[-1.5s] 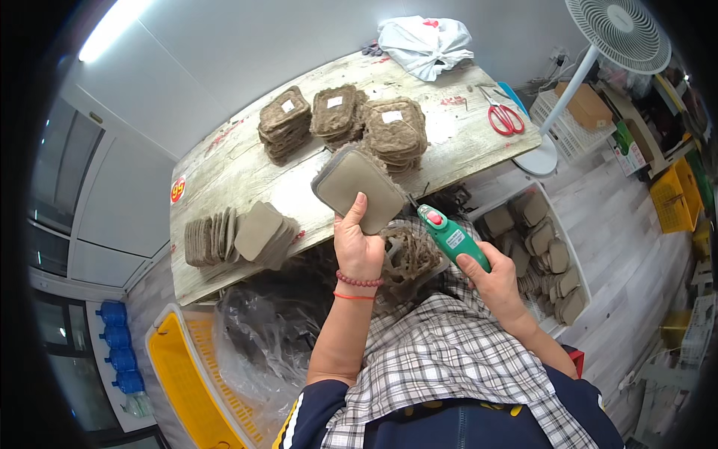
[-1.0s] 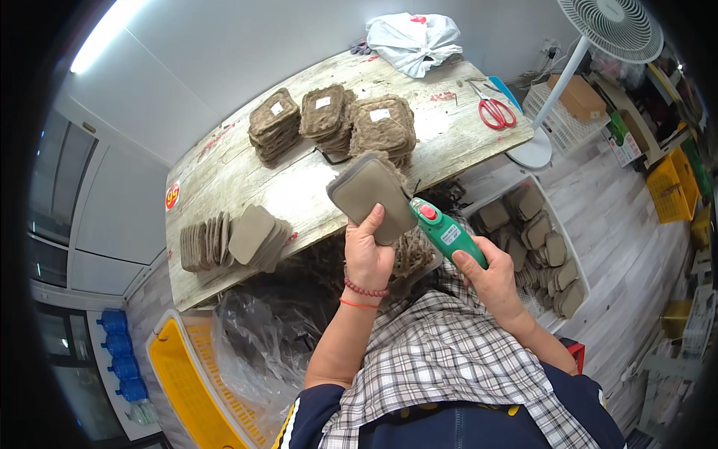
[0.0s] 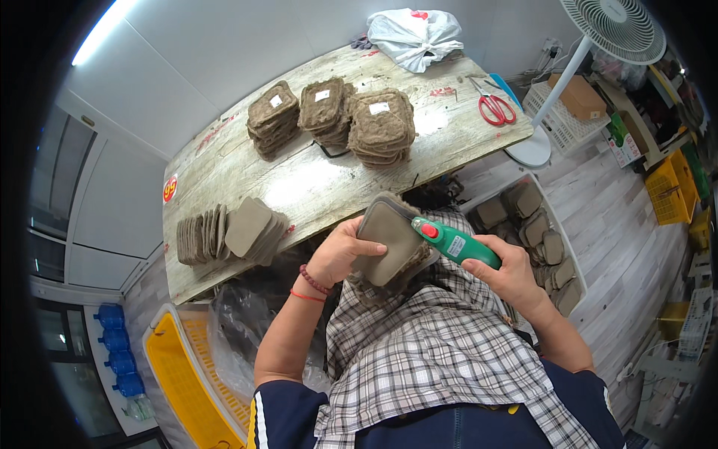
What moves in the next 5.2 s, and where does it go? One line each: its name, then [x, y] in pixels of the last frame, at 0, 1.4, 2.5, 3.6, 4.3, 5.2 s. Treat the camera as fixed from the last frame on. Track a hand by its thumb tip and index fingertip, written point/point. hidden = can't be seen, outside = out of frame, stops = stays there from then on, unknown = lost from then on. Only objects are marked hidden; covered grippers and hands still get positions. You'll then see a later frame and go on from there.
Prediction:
green electric scissors: [457, 245] [428, 252] [425, 246] [445, 241] [449, 247] [467, 240]
brown fur-backed fabric pad: [388, 239] [381, 267] [369, 269] [239, 228] [270, 185] [224, 169]
stack of trimmed brown pads: [257, 231] [257, 231] [257, 231] [257, 231] [281, 194] [234, 172]
left hand: [385, 248]/[391, 224] [385, 261]/[381, 232] [367, 260]/[369, 250] [221, 236]/[216, 225] [295, 218]/[279, 182] [403, 126]/[372, 112]
right hand: [464, 265]/[472, 242] [441, 267]/[441, 254] [435, 258]/[432, 253] [454, 253]/[451, 253] [456, 258]/[456, 258] [474, 252]/[473, 253]

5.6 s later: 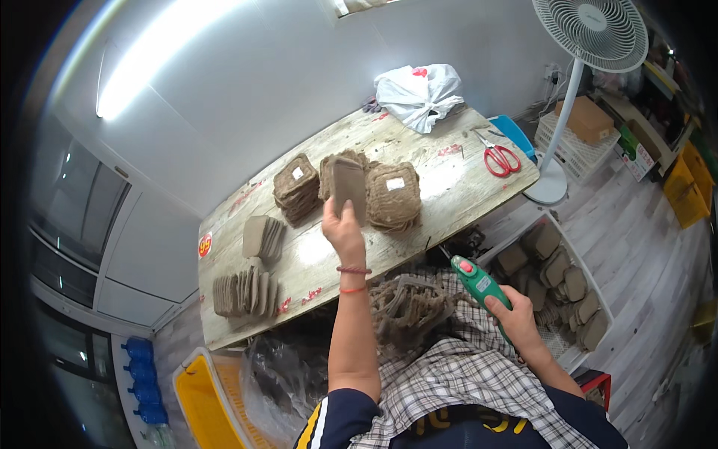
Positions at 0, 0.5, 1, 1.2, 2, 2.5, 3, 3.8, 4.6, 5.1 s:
green electric scissors: [482, 285] [463, 272] [468, 265] [472, 258] [478, 280] [468, 284] [455, 295] [438, 267] [483, 290] [482, 287]
brown fur-backed fabric pad: [348, 189] [373, 216] [402, 227] [416, 236] [415, 270] [400, 291] [384, 298] [327, 283] [312, 280] [312, 280]
brown fur-backed fabric pad: [394, 190] [394, 190] [394, 190] [394, 190] [394, 190] [394, 190] [394, 190] [394, 190] [391, 185] [378, 180]
left hand: [349, 202]/[344, 190] [373, 229]/[370, 218] [407, 239]/[401, 223] [422, 248]/[413, 233] [409, 278]/[410, 257] [392, 289]/[390, 268] [381, 285]/[377, 278] [323, 277]/[311, 255] [410, 199]/[383, 182] [375, 198]/[371, 181]
right hand: [487, 300]/[489, 296] [467, 291]/[472, 282] [470, 284]/[477, 275] [475, 276]/[481, 269] [483, 299]/[492, 279] [478, 297]/[479, 291] [465, 306]/[468, 302] [446, 277]/[447, 278] [488, 300]/[488, 302] [488, 298]/[488, 299]

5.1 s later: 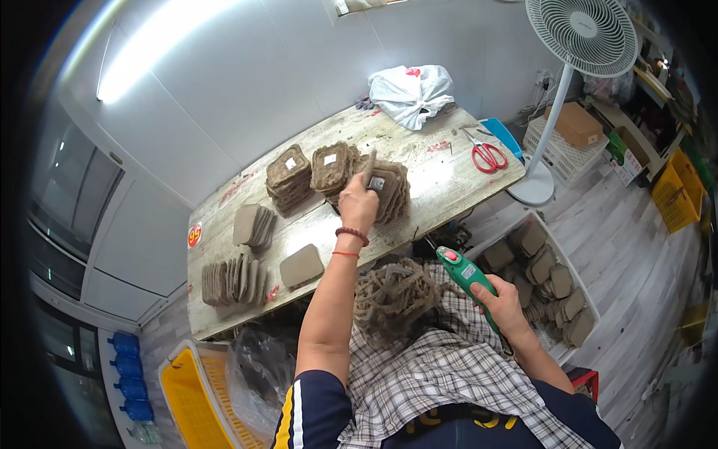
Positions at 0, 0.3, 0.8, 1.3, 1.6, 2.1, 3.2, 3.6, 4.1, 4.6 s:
green electric scissors: [468, 275] [457, 258] [447, 256] [458, 241] [471, 252] [458, 264] [430, 276] [434, 267] [461, 274] [456, 256]
brown fur-backed fabric pad: [369, 171] [344, 195] [375, 209] [404, 230] [403, 240] [404, 262] [385, 291] [300, 262] stops
brown fur-backed fabric pad: [385, 187] [385, 187] [385, 187] [385, 187] [385, 187] [385, 187] [385, 187] [385, 187] [377, 185] [342, 183]
left hand: [365, 188]/[362, 172] [346, 207]/[340, 198] [375, 220]/[372, 209] [408, 243]/[402, 228] [399, 252]/[396, 234] [399, 273]/[401, 249] [383, 281]/[384, 270] [297, 258]/[293, 248] [394, 204]/[374, 184] [340, 195]/[335, 184]
right hand: [474, 286]/[473, 288] [462, 275]/[466, 269] [449, 275]/[456, 266] [460, 259]/[466, 251] [477, 269]/[482, 259] [464, 281]/[471, 267] [440, 287]/[443, 285] [441, 276]/[441, 279] [469, 283]/[467, 285] [461, 273]/[463, 270]

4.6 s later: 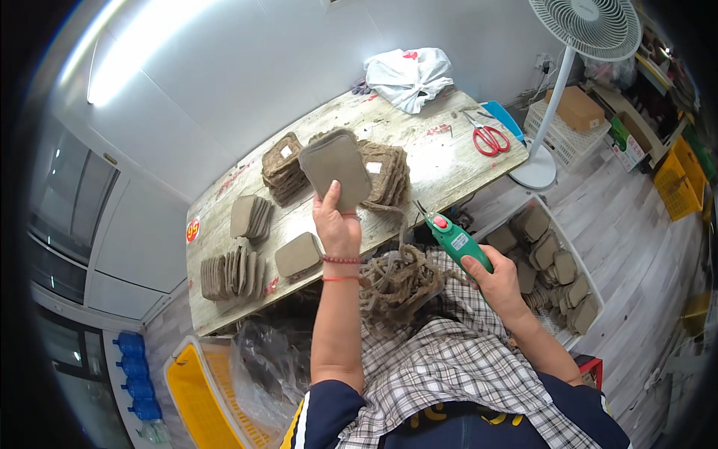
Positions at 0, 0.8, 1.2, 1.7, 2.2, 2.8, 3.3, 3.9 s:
green electric scissors: [459, 242] [459, 231] [475, 229] [462, 249] [455, 257] [425, 259] [423, 241] [467, 260]
brown fur-backed fabric pad: [335, 169] [396, 201] [405, 221] [407, 247] [373, 260] [375, 274] [293, 254] [293, 254]
left hand: [335, 183]/[330, 172] [405, 214]/[395, 199] [408, 234]/[403, 215] [402, 260]/[404, 237] [370, 256]/[364, 245] [375, 266]/[373, 258] [289, 247]/[285, 237] [378, 192]/[363, 171]
right hand: [464, 260]/[466, 256] [463, 248]/[466, 244] [481, 246]/[483, 240] [470, 267]/[478, 252] [465, 267]/[466, 265] [436, 270]/[440, 266] [433, 250]/[435, 256] [476, 268]/[474, 272]

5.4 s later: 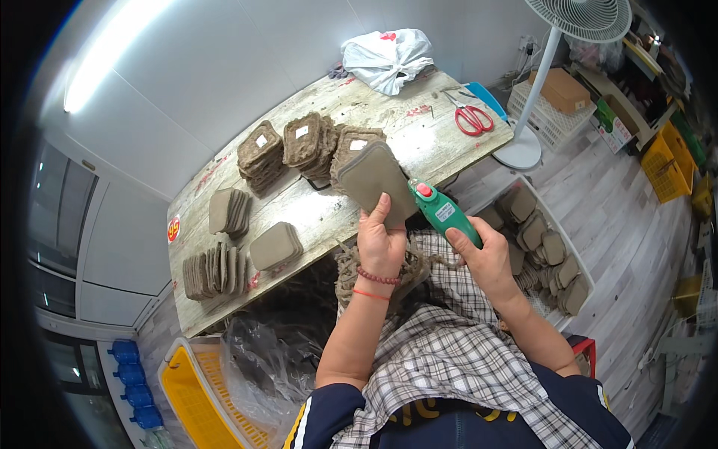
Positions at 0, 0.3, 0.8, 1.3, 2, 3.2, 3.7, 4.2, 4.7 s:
green electric scissors: [444, 213] [451, 206] [458, 236] [441, 234] [425, 245] [438, 240] [464, 249] [442, 223] [443, 224]
brown fur-backed fabric pad: [377, 184] [389, 201] [384, 227] [374, 249] [347, 249] [269, 246] stops
brown fur-backed fabric pad: [357, 146] [357, 146] [357, 146] [357, 146] [357, 146] [357, 146] [354, 149] [332, 167] [362, 182]
left hand: [383, 195]/[376, 182] [393, 214]/[387, 197] [380, 239]/[382, 218] [369, 251]/[369, 233] [345, 241]/[343, 233] [265, 237]/[252, 226] [359, 167]/[354, 154] [331, 177]/[324, 167] [365, 191]/[360, 180]
right hand: [449, 231]/[453, 227] [457, 223]/[460, 220] [466, 253]/[473, 234] [452, 246]/[453, 240] [438, 253]/[439, 251] [447, 251]/[447, 252] [471, 259]/[469, 259] [449, 241]/[452, 237] [447, 244]/[451, 236]

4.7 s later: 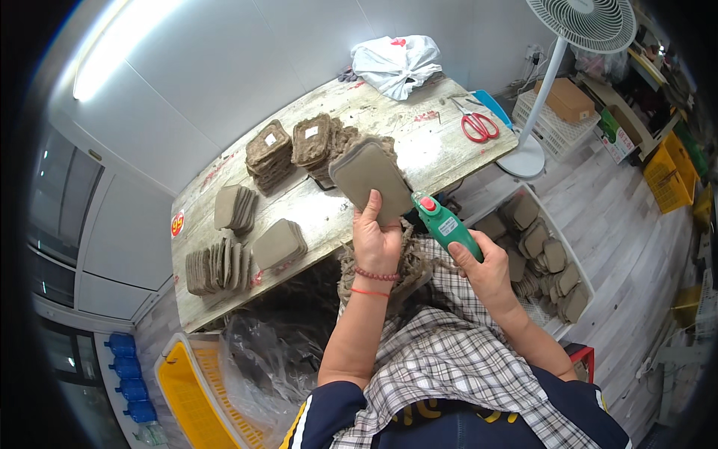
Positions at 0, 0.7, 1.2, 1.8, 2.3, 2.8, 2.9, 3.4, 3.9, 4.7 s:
green electric scissors: [448, 227] [464, 225] [444, 234] [440, 238] [444, 242] [433, 247] [428, 246] [424, 233] [411, 240] [423, 220]
brown fur-backed fabric pad: [371, 182] [389, 218] [388, 240] [381, 246] [361, 246] [365, 254] [369, 256] [340, 246] [341, 249] [270, 240]
left hand: [372, 192]/[367, 181] [383, 225]/[382, 212] [385, 248]/[388, 232] [376, 252]/[381, 239] [360, 246]/[352, 234] [365, 248]/[361, 241] [371, 252]/[367, 244] [342, 238]/[340, 233] [346, 239]/[345, 233] [261, 237]/[254, 221]
right hand: [451, 245]/[455, 239] [472, 242]/[475, 232] [452, 251]/[458, 239] [450, 247]/[450, 257] [454, 252]/[453, 248] [445, 260]/[446, 249] [439, 259]/[441, 249] [433, 245]/[437, 240] [423, 255]/[427, 240] [433, 233]/[433, 231]

